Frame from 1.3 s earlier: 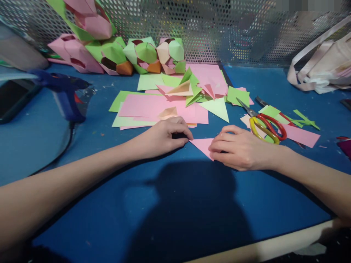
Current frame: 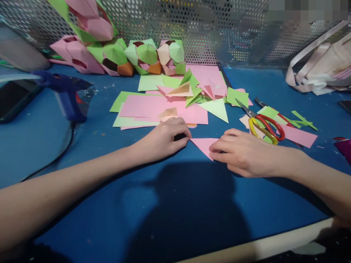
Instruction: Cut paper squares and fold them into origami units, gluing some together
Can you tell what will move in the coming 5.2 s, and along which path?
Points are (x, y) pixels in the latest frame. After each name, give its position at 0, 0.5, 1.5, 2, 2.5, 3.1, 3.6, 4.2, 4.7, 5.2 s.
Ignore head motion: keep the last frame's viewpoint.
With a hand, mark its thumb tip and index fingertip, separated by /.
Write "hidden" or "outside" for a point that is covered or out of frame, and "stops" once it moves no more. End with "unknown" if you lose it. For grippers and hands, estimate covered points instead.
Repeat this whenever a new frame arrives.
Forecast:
small pink origami paper: (206, 146) (207, 147) (209, 145) (209, 145) (207, 146) (210, 147) (214, 145) (207, 132) (206, 131) (211, 133)
left hand: (188, 137)/(191, 141) (188, 137)/(191, 141) (212, 179)/(214, 155) (207, 174)/(208, 157) (201, 159)/(195, 150) (204, 162)/(196, 149) (204, 146)/(204, 138) (202, 134)/(196, 129) (205, 147)/(198, 130) (206, 142)/(201, 132)
right hand: (225, 160)/(214, 160) (223, 162)/(216, 162) (224, 164)/(221, 165) (225, 165)/(224, 166) (224, 161)/(217, 162) (231, 154)/(219, 140) (242, 143)/(243, 146) (223, 131)/(219, 115) (216, 132)/(218, 139) (219, 129)/(221, 138)

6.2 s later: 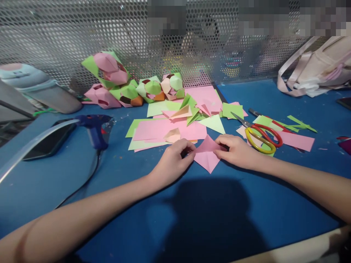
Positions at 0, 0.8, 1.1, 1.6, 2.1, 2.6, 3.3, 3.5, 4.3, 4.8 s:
small pink origami paper: (208, 155) (207, 161) (207, 160) (204, 158) (196, 150) (197, 149) (202, 158) (201, 160) (200, 161) (201, 163)
left hand: (194, 153)/(196, 154) (193, 155)/(203, 149) (191, 154)/(201, 150) (197, 158)/(201, 148) (195, 146)/(197, 143) (195, 152)/(201, 138) (200, 151)/(203, 156) (202, 151)/(202, 155) (201, 148)/(201, 154) (202, 151)/(202, 156)
right hand: (218, 150)/(219, 152) (217, 153)/(203, 148) (220, 151)/(212, 152) (217, 147)/(207, 144) (210, 149)/(205, 131) (208, 147)/(208, 131) (207, 151)/(204, 144) (208, 151)/(204, 146) (204, 153)/(206, 154) (207, 153)/(203, 154)

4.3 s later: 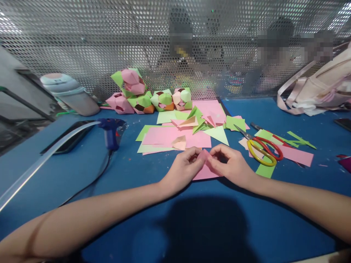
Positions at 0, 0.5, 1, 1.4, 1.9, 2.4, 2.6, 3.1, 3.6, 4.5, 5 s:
left hand: (207, 155)/(206, 161) (207, 158)/(206, 162) (204, 159)/(207, 161) (201, 162)/(209, 162) (208, 160)/(208, 161) (208, 160)/(208, 162) (207, 161)/(208, 162) (207, 158)/(210, 160) (207, 160)/(211, 160) (204, 159)/(206, 161) (206, 157)/(201, 160)
right hand: (209, 159)/(210, 161) (211, 160)/(208, 160) (214, 160)/(207, 161) (215, 163)/(207, 165) (213, 165)/(208, 164) (212, 161)/(209, 165) (211, 163)/(207, 164) (212, 160)/(208, 162) (212, 160)/(208, 162) (211, 162)/(208, 161) (216, 150)/(210, 151)

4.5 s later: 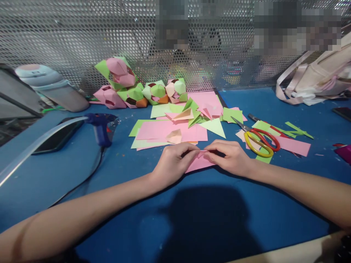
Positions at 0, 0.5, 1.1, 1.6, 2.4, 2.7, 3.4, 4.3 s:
small pink origami paper: (200, 161) (201, 158) (203, 164) (204, 167) (205, 172) (206, 166) (204, 158) (204, 162)
left hand: (199, 152)/(202, 155) (201, 150)/(196, 154) (204, 151)/(205, 156) (205, 154)/(204, 160) (207, 160)/(204, 164) (205, 155)/(202, 158) (201, 149)/(194, 149) (202, 152)/(201, 154)
right hand: (206, 155)/(203, 154) (211, 143)/(205, 144) (208, 150)/(205, 155) (208, 151)/(206, 157) (208, 155)/(208, 161) (206, 155)/(204, 154) (211, 150)/(208, 151) (205, 153)/(203, 153)

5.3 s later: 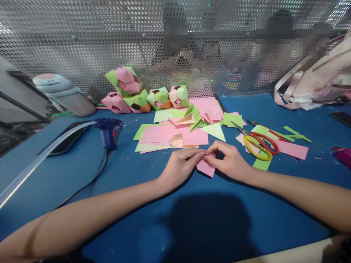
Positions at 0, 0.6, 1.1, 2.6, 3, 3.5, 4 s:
left hand: (204, 154)/(210, 156) (202, 154)/(199, 156) (204, 155)/(197, 158) (205, 153)/(201, 156) (207, 156)/(204, 155) stops

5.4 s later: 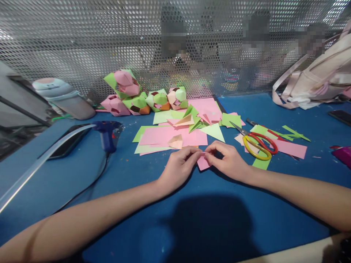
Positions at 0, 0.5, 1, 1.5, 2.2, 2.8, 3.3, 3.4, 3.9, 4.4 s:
right hand: (207, 155)/(206, 157) (209, 153)/(209, 159) (208, 154)/(207, 157) (206, 155)/(206, 159) (207, 153)/(206, 157) (209, 151)/(205, 153) (208, 152)/(209, 160) (208, 153)/(208, 160) (207, 155)/(208, 162) (206, 158)/(208, 165)

